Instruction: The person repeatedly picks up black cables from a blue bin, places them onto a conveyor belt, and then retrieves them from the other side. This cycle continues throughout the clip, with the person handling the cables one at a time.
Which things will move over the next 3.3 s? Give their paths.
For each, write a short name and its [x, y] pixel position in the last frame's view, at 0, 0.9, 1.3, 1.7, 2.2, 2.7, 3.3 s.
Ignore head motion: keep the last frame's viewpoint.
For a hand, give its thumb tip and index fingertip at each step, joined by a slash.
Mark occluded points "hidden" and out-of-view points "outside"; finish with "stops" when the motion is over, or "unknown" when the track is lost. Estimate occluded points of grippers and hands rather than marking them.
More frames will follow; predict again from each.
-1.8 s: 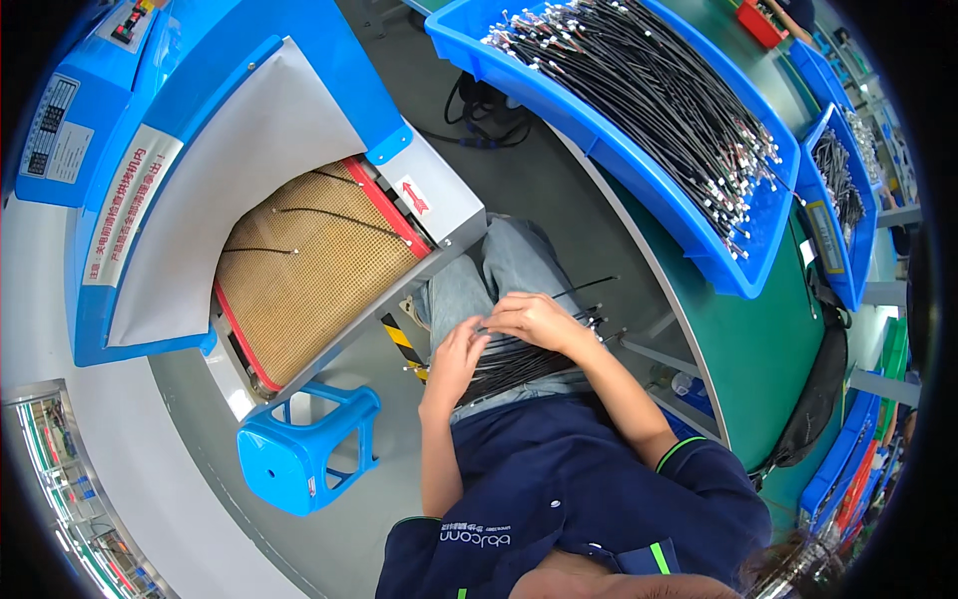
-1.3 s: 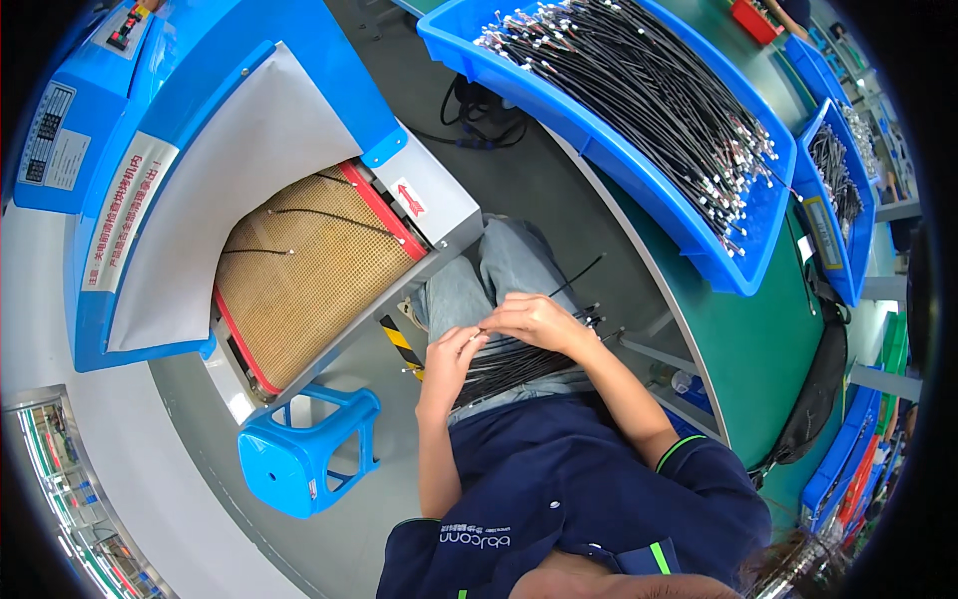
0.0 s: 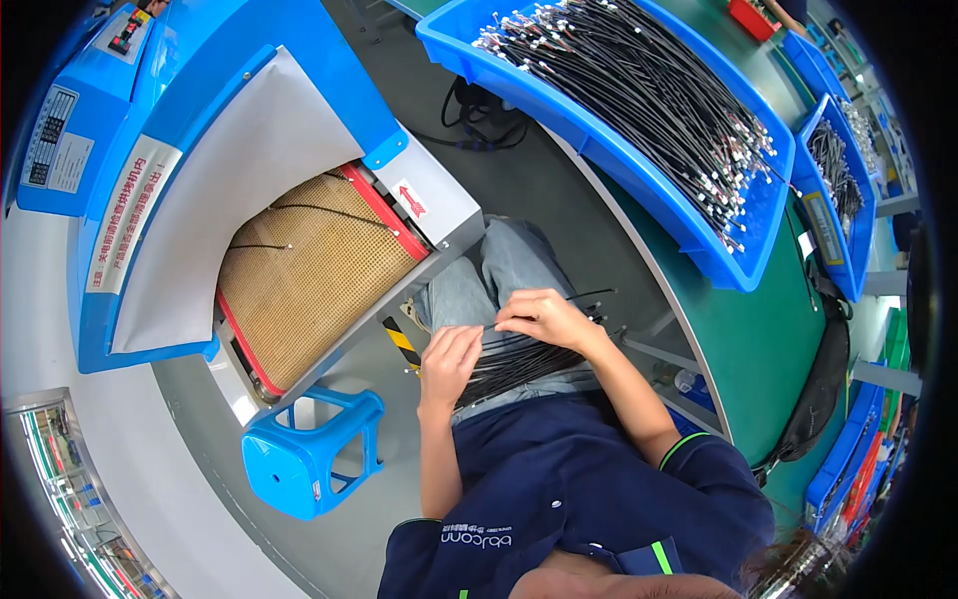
black cable with metal ends: [531, 311] [471, 308] [465, 316] [465, 317] [463, 321] [454, 325] [345, 256]
left hand: [478, 337]/[477, 332] [387, 361]/[384, 358] [381, 364]/[378, 362] [379, 366]/[374, 363] [378, 368]/[373, 364] [368, 362]/[364, 360] [285, 259]/[283, 254]
right hand: [500, 330]/[501, 322] [548, 296]/[546, 287] [543, 297]/[544, 288] [544, 301]/[547, 292] [541, 308]/[546, 299] [537, 315]/[541, 307] [435, 279]/[440, 271]

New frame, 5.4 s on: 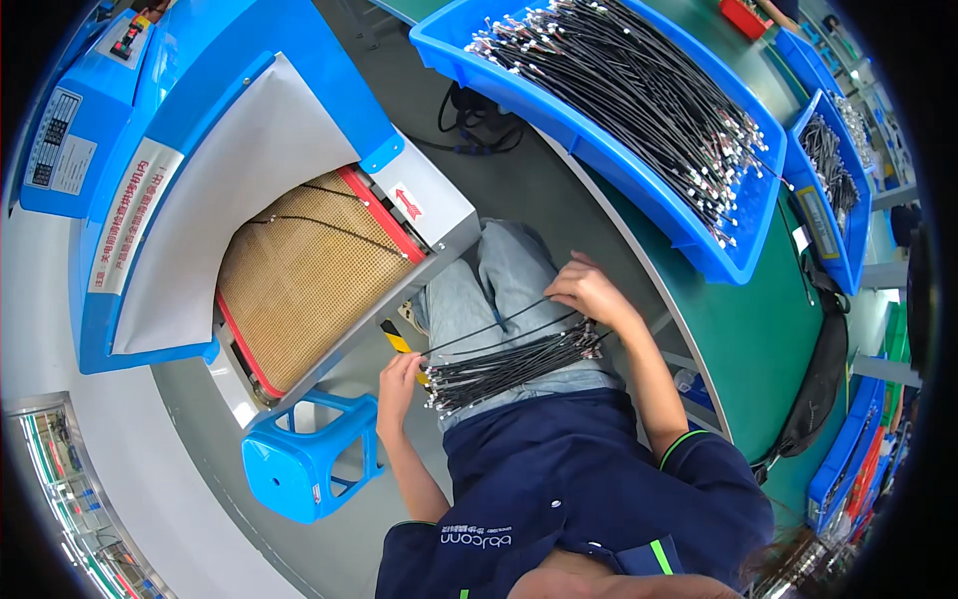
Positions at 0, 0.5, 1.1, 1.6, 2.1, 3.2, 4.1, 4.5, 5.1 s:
black cable with metal ends: [494, 323] [533, 309] [539, 303] [529, 309] [514, 310] [471, 319] [425, 303] [349, 262] [336, 248]
left hand: [418, 361]/[420, 358] [468, 337]/[462, 329] [473, 339]/[470, 333] [468, 340]/[465, 335] [441, 346]/[438, 342] [387, 366]/[383, 363] [345, 332]/[341, 328] [284, 263]/[281, 259] [278, 239]/[270, 230]
right hand: [555, 301]/[548, 294] [491, 331]/[490, 323] [489, 333]/[490, 326] [495, 328]/[494, 321] [516, 319]/[509, 310] [549, 301]/[551, 293] [515, 294]/[517, 287] [428, 284]/[432, 275] [421, 277]/[422, 260]

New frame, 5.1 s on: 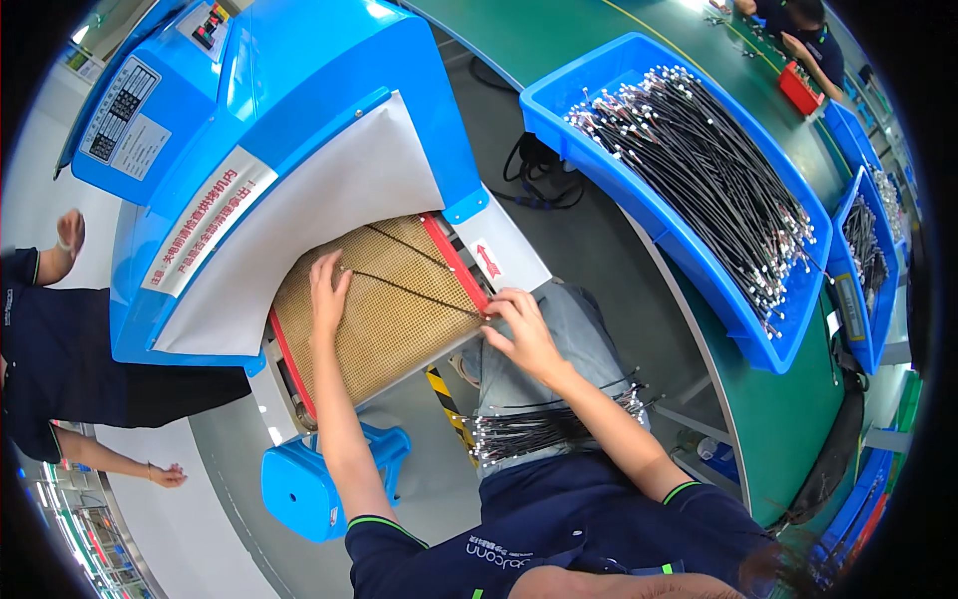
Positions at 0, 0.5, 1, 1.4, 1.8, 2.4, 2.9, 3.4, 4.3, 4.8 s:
black cable with metal ends: [413, 292] [419, 317] stops
black cable with metal ends: [557, 400] hidden hidden hidden hidden [562, 376] [536, 338] [543, 375] [569, 365] [575, 370]
left hand: [345, 268]/[338, 257] outside/[766, 576] [724, 595]/[773, 574] [352, 497]/[376, 491] outside [498, 407]/[496, 404] [495, 403]/[495, 397] [490, 407]/[496, 404] [508, 409]/[503, 412] [535, 406]/[532, 406]
right hand: [489, 331]/[493, 315] [558, 388]/[556, 381] [561, 388]/[560, 381] [559, 387]/[558, 380] [562, 398]/[563, 393] [577, 382]/[574, 373] [590, 363]/[586, 354] [582, 371]/[574, 357] [573, 379]/[561, 372] [550, 402]/[542, 396]

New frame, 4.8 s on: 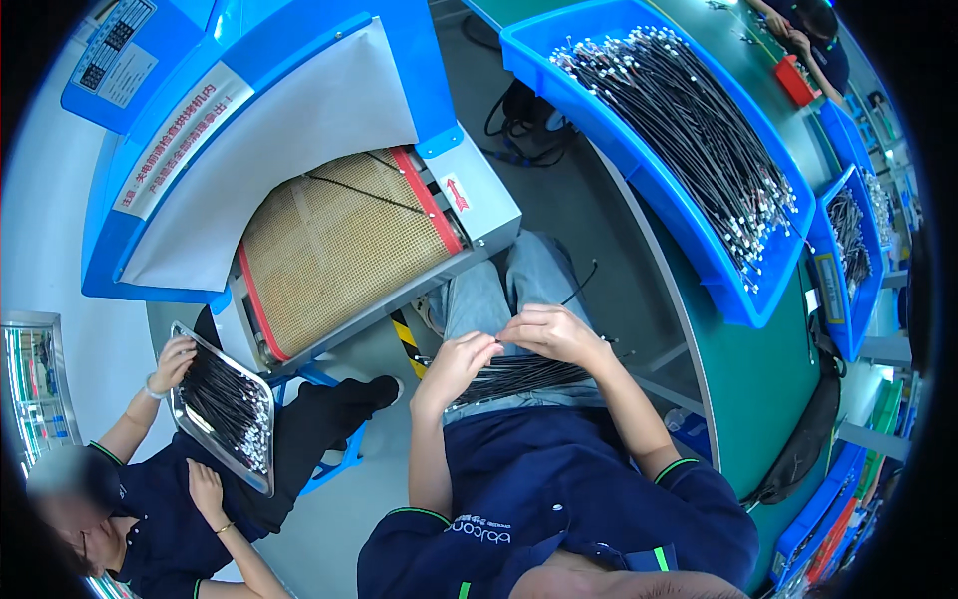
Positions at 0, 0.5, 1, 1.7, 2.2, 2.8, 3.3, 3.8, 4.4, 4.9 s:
black cable with metal ends: [542, 316] [543, 319] [541, 319] [493, 298] [495, 307] [496, 315] [496, 320] [413, 258] [373, 202] [387, 188]
left hand: [498, 348]/[495, 349] [492, 340]/[489, 332] [483, 339]/[481, 332] [387, 340]/[383, 336] [377, 341]/[375, 337] [378, 346]/[376, 342] [378, 348]/[375, 342] [331, 273]/[330, 269] [319, 211]/[316, 208] [342, 263]/[337, 249]
right hand: [513, 344]/[506, 336] [506, 338]/[504, 330] [509, 334]/[511, 326] [561, 288]/[561, 276] [563, 299]/[562, 289] [559, 306]/[562, 296] [560, 311]/[566, 305] [504, 277]/[508, 270] [445, 250]/[450, 243] [512, 333]/[513, 326]

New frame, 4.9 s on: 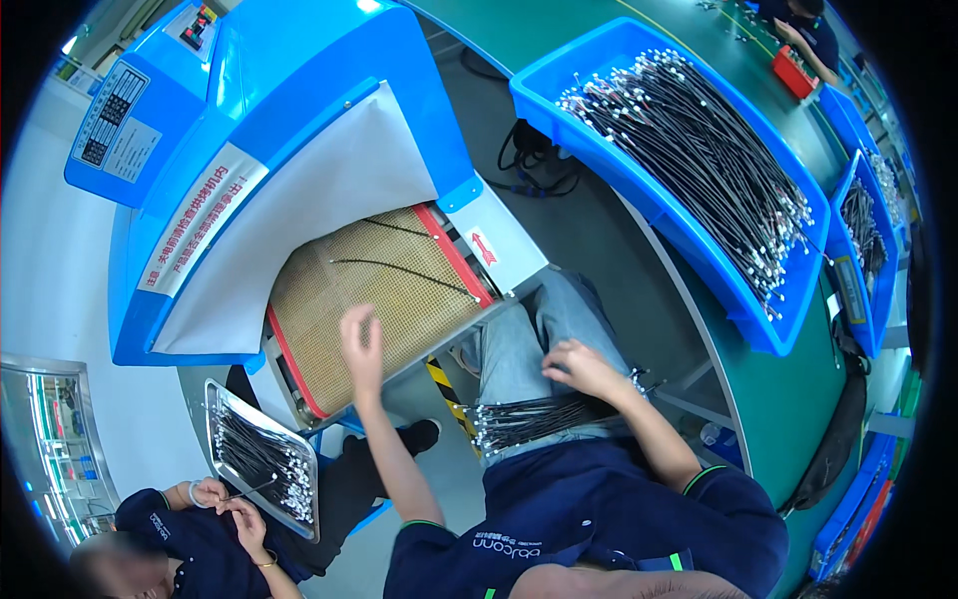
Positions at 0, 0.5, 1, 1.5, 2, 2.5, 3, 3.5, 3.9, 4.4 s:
black cable with metal ends: hidden hidden [566, 364] [608, 359] [600, 356] [601, 356] [599, 360] [547, 358] [539, 358] [539, 365]
left hand: [375, 321]/[369, 308] [486, 395]/[489, 383] [480, 392]/[480, 387] [522, 382]/[519, 375] [519, 380]/[516, 373] [517, 382]/[515, 374] [521, 383]/[521, 379] [453, 389]/[451, 386] [438, 393]/[434, 389] [431, 398]/[428, 394]
right hand: [547, 376]/[547, 368] [562, 388]/[566, 380] [576, 368]/[573, 356] [546, 375]/[543, 368] [553, 372]/[549, 365] [554, 371]/[551, 365] [554, 374]/[550, 367] [597, 345]/[597, 337] [602, 344]/[601, 334] [606, 348]/[609, 342]

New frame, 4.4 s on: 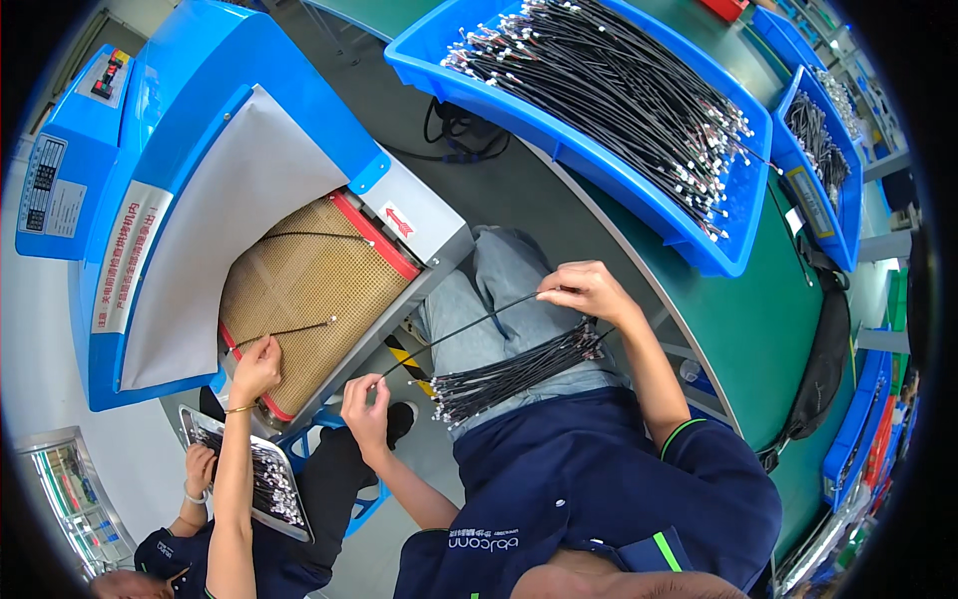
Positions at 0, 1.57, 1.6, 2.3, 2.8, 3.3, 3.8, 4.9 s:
black cable with metal ends: [461, 328] [299, 258] [301, 259] [314, 266] stops
left hand: [380, 381]/[376, 378] [278, 280]/[273, 274] [278, 280]/[273, 273] [424, 367]/[425, 357] [439, 379]/[437, 372] [459, 362]/[454, 353] [452, 365]/[447, 357] [460, 364]/[457, 357]
right hand: [541, 300]/[544, 292] [404, 277]/[402, 264] [404, 276]/[402, 263] [522, 357]/[520, 348] [523, 339]/[526, 333] [478, 357]/[471, 348] [478, 358]/[472, 350] [487, 353]/[480, 347]

